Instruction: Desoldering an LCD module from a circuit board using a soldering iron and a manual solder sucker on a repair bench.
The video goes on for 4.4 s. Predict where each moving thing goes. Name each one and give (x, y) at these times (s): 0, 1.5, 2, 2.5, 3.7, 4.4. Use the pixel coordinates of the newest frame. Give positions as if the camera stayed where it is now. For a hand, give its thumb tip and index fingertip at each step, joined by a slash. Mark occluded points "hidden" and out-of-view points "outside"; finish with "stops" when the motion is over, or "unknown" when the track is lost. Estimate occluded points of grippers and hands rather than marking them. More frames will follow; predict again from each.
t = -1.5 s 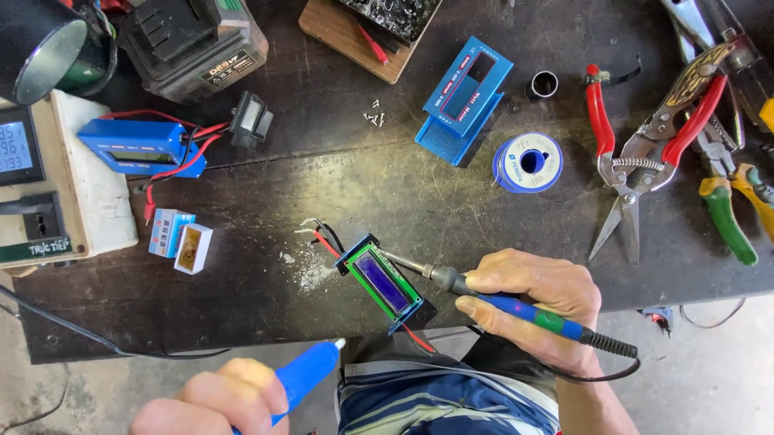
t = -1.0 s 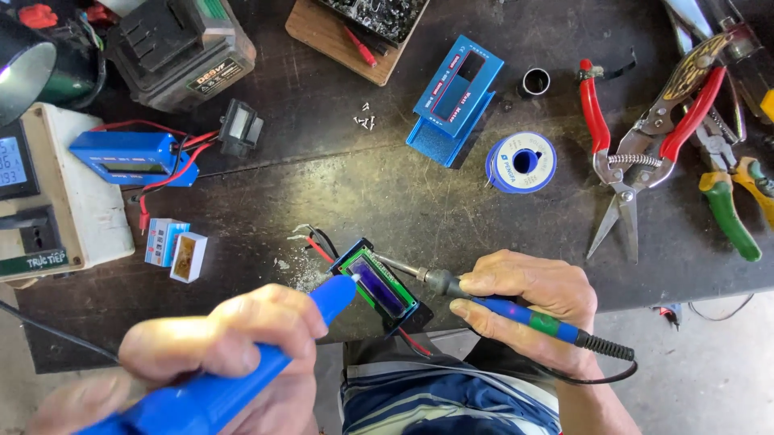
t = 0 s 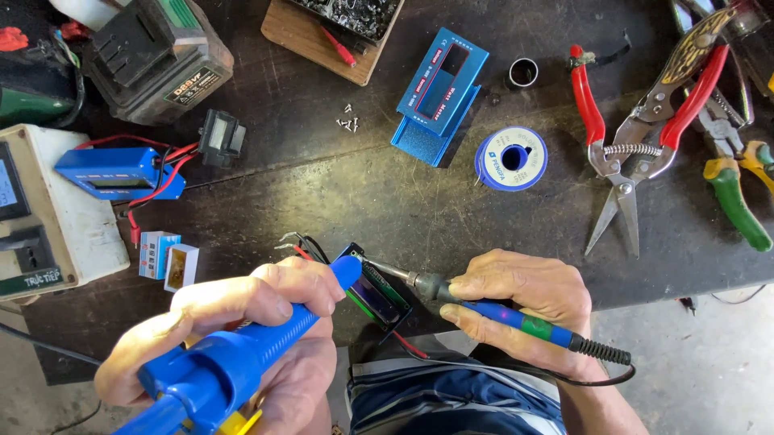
blue-handled soldering iron: (498, 314) (543, 310) (537, 300) (506, 312) (470, 311) (467, 308)
blue solder sucker with yellow plunger: (236, 356) hidden hidden (319, 387) outside (170, 414)
right hand: (444, 314)/(453, 294) (498, 295)/(514, 275) (510, 294)/(526, 273) (466, 326)/(478, 300) (423, 316)/(428, 287) (420, 316)/(426, 288)

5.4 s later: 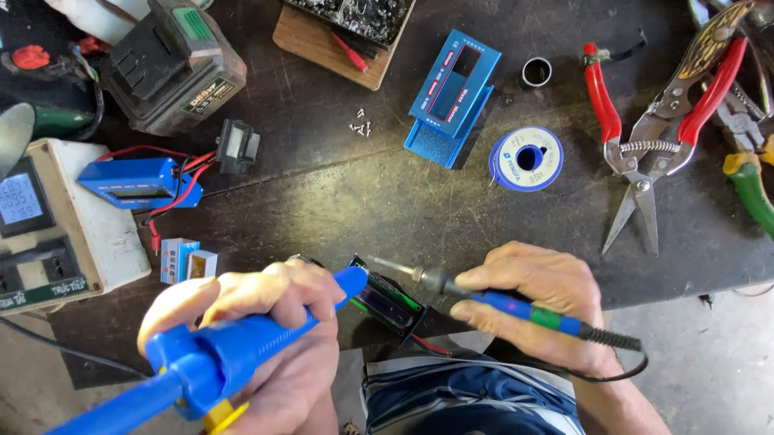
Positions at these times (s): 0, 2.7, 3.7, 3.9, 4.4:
blue-handled soldering iron: (508, 304) (500, 324) (498, 324) (499, 328) (503, 330)
blue solder sucker with yellow plunger: (230, 350) outside outside outside outside
left hand: (217, 412)/(220, 303) outside outside outside outside
right hand: (454, 311)/(459, 283) (448, 328)/(454, 308) (450, 333)/(458, 311) (449, 334)/(455, 314) (452, 333)/(457, 319)

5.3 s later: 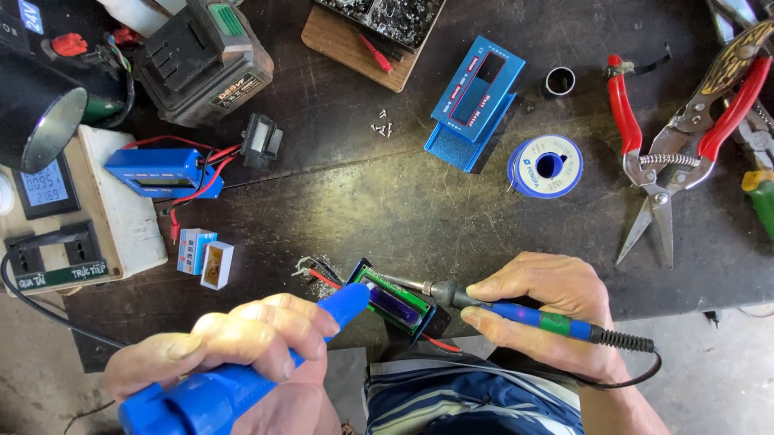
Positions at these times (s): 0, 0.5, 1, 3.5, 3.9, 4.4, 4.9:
blue-handled soldering iron: (518, 313) (517, 312) (546, 288) (529, 307) (501, 309) stops
blue solder sucker with yellow plunger: (236, 379) (247, 359) (265, 344) hidden outside (244, 429) (248, 409)
left hand: (165, 423)/(180, 354) (185, 402)/(222, 334) (248, 358)/(254, 335) unknown
right hand: (464, 315)/(472, 298) (463, 314)/(471, 298) (492, 285)/(501, 263) (473, 300)/(484, 280) (445, 305)/(456, 293) stops

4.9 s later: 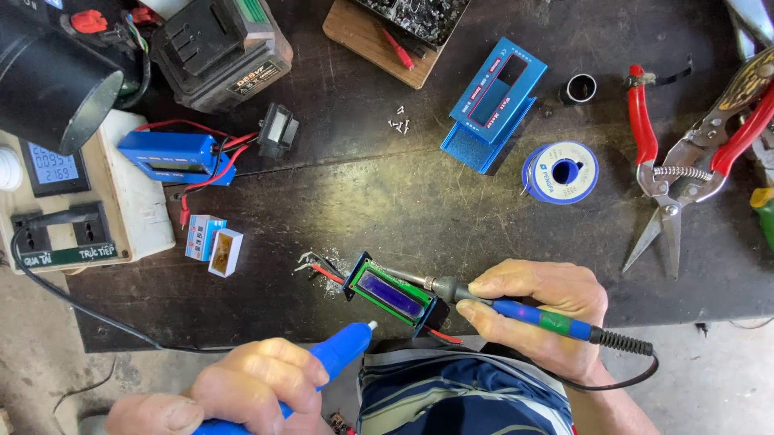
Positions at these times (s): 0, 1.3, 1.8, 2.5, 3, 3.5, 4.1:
blue solder sucker with yellow plunger: (266, 401) (265, 369) (261, 368) (263, 368) (262, 371) (262, 369) (266, 363)
left hand: (231, 422)/(243, 408) (257, 382)/(246, 375) (228, 374)/(280, 371) (277, 388)/(241, 367) (260, 406)/(176, 389) (305, 392)/(185, 382) (223, 384)/(254, 370)

